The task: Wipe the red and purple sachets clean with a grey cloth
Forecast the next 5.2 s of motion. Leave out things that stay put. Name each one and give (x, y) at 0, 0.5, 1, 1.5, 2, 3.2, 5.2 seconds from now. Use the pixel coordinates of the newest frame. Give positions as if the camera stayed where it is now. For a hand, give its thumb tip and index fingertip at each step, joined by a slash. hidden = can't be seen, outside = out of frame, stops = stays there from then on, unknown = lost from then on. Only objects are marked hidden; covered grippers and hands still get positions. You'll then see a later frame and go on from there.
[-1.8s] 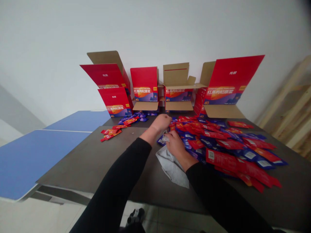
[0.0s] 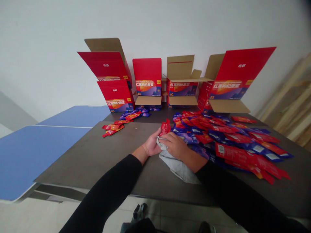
grey cloth: (177, 164) (179, 160) (180, 158) (177, 164) (179, 159) (181, 158) (180, 165)
red sachet: (165, 130) (166, 139) (163, 134) (163, 143) (165, 140) (165, 135) (168, 122)
left hand: (162, 128)/(169, 134) (165, 132)/(172, 136) (161, 128)/(170, 133) (167, 133)/(170, 140) (168, 136)/(172, 139) (163, 132)/(167, 128) (164, 136)/(165, 132)
right hand: (165, 144)/(157, 141) (176, 136)/(169, 129) (176, 135)/(172, 127) (171, 141)/(162, 134) (178, 133)/(174, 126) (179, 134)/(173, 127) (167, 146)/(163, 142)

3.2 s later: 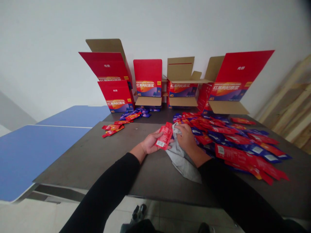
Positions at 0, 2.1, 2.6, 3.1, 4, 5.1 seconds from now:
grey cloth: (181, 159) (180, 165) (179, 164) (180, 164) (176, 168) (178, 163)
red sachet: (165, 136) (168, 123) stops
purple sachet: hidden (160, 141) (158, 135) (163, 138) (164, 134) (159, 130)
left hand: (164, 133)/(168, 129) (164, 137)/(165, 133) (158, 133)/(163, 132) (162, 134)/(168, 134) (164, 134)/(166, 140) (161, 132)/(158, 126)
right hand: (179, 134)/(173, 128) (167, 146)/(163, 143) (171, 143)/(161, 138) (172, 139)/(164, 134) (163, 146)/(156, 145) (172, 140)/(164, 137)

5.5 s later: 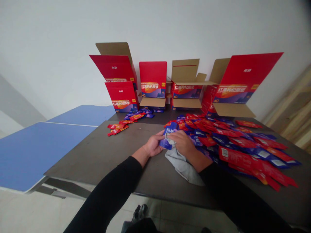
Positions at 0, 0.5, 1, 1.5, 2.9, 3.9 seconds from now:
purple sachet: (168, 136) (168, 136) (169, 133) (167, 145) (167, 121) hidden
left hand: (167, 137)/(171, 130) (167, 140)/(170, 131) (162, 128)/(173, 137) (172, 139)/(174, 135) (169, 125)/(165, 121) (134, 128)/(132, 124)
right hand: (175, 140)/(166, 137) (184, 135)/(176, 127) (170, 144)/(159, 142) (176, 141)/(167, 134) (172, 146)/(164, 141) (170, 145)/(164, 141)

